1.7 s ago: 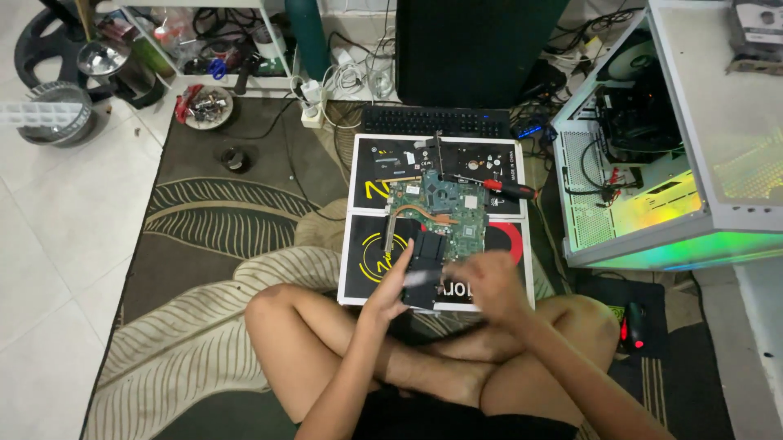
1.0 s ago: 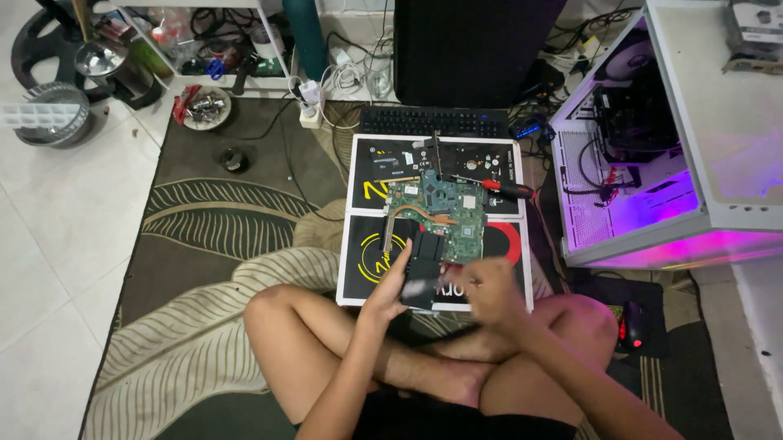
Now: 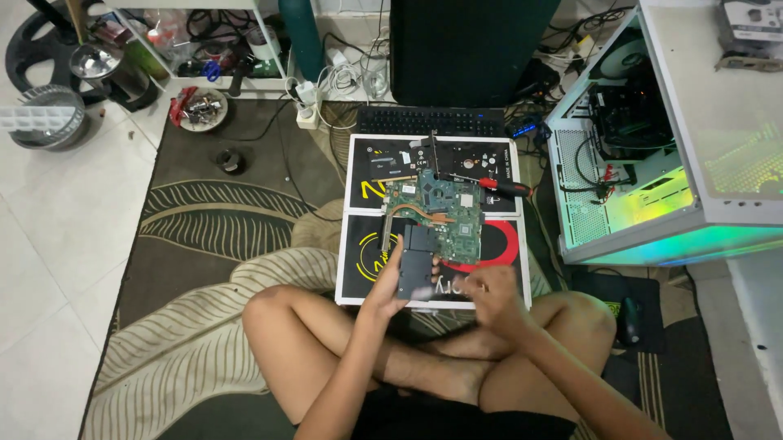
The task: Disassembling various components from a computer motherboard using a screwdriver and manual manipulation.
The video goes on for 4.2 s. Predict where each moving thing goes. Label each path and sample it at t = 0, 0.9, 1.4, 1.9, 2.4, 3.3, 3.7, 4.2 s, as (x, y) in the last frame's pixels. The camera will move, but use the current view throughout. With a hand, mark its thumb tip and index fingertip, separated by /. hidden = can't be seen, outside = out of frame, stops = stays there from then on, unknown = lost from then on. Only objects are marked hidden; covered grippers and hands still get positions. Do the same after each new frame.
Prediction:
black finned heatsink: (417, 262) (420, 266) (420, 265) (422, 267) stops
pink and white toothbrush: (448, 288) (434, 297) (443, 272) (455, 259) (455, 254) (455, 257) (449, 264) (456, 267)
left hand: (400, 232)/(431, 251) (404, 230)/(435, 256) (404, 233)/(436, 255) (408, 233)/(435, 259) (407, 233)/(438, 261) (416, 237)/(441, 266) (412, 236)/(440, 265) (411, 232)/(440, 263)
right hand: (464, 289)/(456, 286) (447, 287)/(447, 288) (463, 277)/(449, 269) (466, 269)/(456, 267) (474, 267)/(458, 257) (474, 266)/(461, 261) (476, 273)/(461, 266) (470, 276)/(464, 271)

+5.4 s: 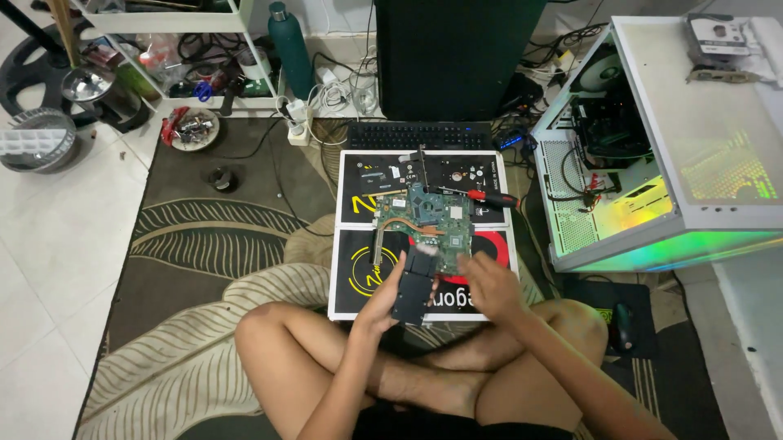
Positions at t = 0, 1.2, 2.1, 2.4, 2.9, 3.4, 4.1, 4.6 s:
pink and white toothbrush: (449, 259) (453, 271) (435, 313) (434, 307) (427, 311) (454, 268) (436, 293) (442, 283)
left hand: (403, 245)/(431, 275) (404, 250)/(420, 252) (408, 255)/(421, 250) stops
right hand: (466, 274)/(461, 274) (472, 289)/(452, 273) (473, 320)/(435, 309) (452, 333)/(437, 306) (449, 330)/(436, 306) (469, 294)/(451, 283) (467, 303)/(436, 289) (463, 300)/(446, 288)

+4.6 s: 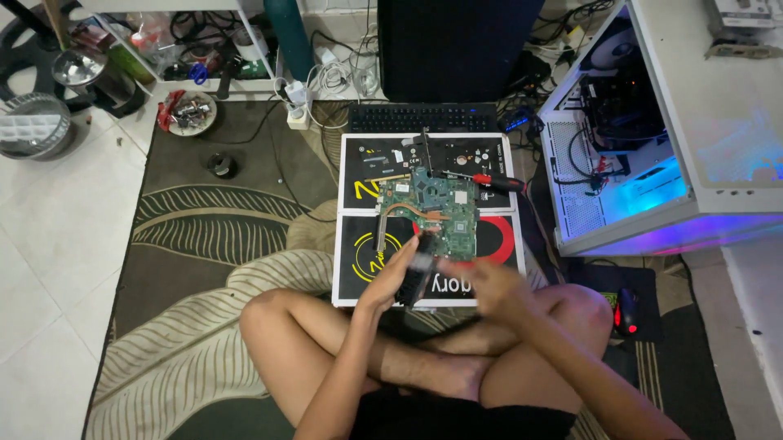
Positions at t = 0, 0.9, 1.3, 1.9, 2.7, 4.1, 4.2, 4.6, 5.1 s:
pink and white toothbrush: (448, 266) (433, 296) (447, 267) (440, 282) (459, 252) (474, 231) (477, 232) (482, 232) (450, 268)
right hand: (469, 284)/(451, 271) (463, 282)/(439, 281) (464, 274)/(460, 270) (475, 285)/(447, 270) (481, 262)/(462, 253) (482, 240)/(472, 228) (485, 239)/(475, 226) (490, 243)/(483, 236) (478, 284)/(449, 265)

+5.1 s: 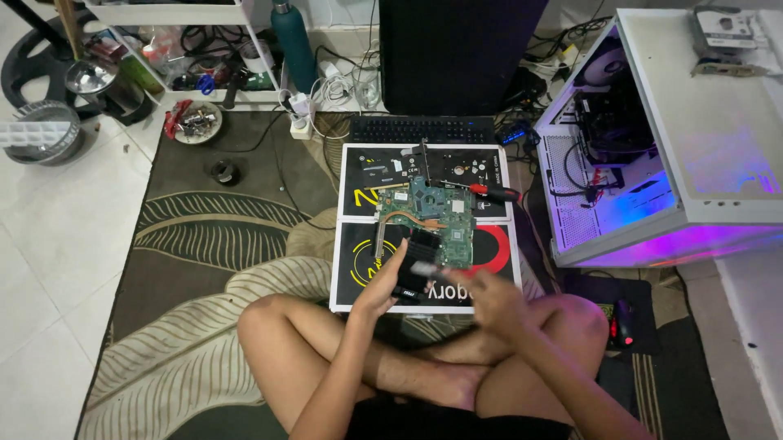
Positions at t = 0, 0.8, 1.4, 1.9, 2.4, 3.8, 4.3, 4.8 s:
pink and white toothbrush: (448, 275) (466, 263) (460, 262) (447, 275) (440, 285) (437, 283) (459, 261) (436, 307)
right hand: (475, 292)/(447, 272) (479, 269)/(466, 264) (485, 281)/(460, 266) (480, 285)/(461, 274) (470, 296)/(455, 286) (460, 288)/(451, 280) (465, 264)/(471, 264) (455, 290)/(451, 288)

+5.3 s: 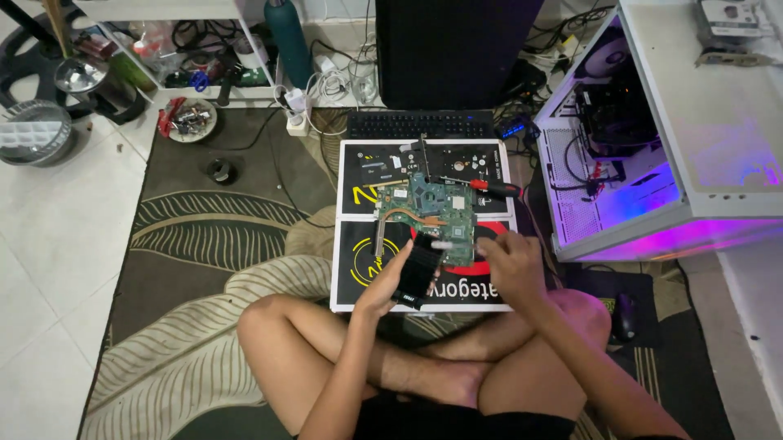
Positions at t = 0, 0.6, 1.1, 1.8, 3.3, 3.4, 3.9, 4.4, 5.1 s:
pink and white toothbrush: (467, 247) (443, 269) (449, 261) (444, 259) (485, 226) (487, 231) (475, 244) (467, 253) (452, 274)
left hand: (418, 239)/(428, 245) (417, 238)/(425, 245) (420, 239)/(432, 249) (399, 228)/(429, 229) (425, 248)/(429, 240) (426, 247)/(425, 244) (396, 228)/(428, 249) (404, 243)/(421, 239) (404, 246)/(422, 237)
right hand: (476, 255)/(475, 253) (457, 270)/(466, 273) (472, 264)/(460, 257) (466, 265)/(465, 262) (494, 242)/(493, 233) (492, 250)/(490, 239) (483, 258)/(478, 245) (473, 273)/(467, 258) (485, 291)/(465, 280)

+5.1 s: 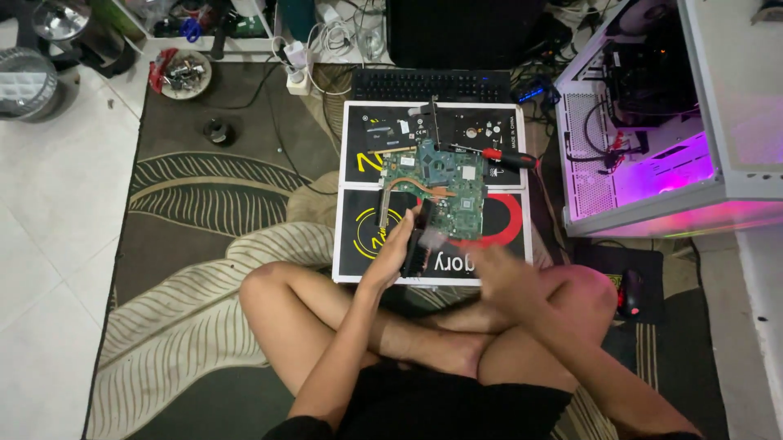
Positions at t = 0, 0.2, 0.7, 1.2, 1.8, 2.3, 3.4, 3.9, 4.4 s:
pink and white toothbrush: (458, 244) (459, 240) (438, 269) (468, 233) (456, 231) (439, 257) (455, 238) (435, 275) (468, 239)
right hand: (492, 263)/(472, 252) (482, 256)/(467, 242) (472, 271)/(460, 260) (484, 259)/(477, 248) (469, 258)/(460, 243) (458, 272)/(443, 257) (471, 269)/(471, 249) (466, 278)/(441, 263) (484, 243)/(471, 235)

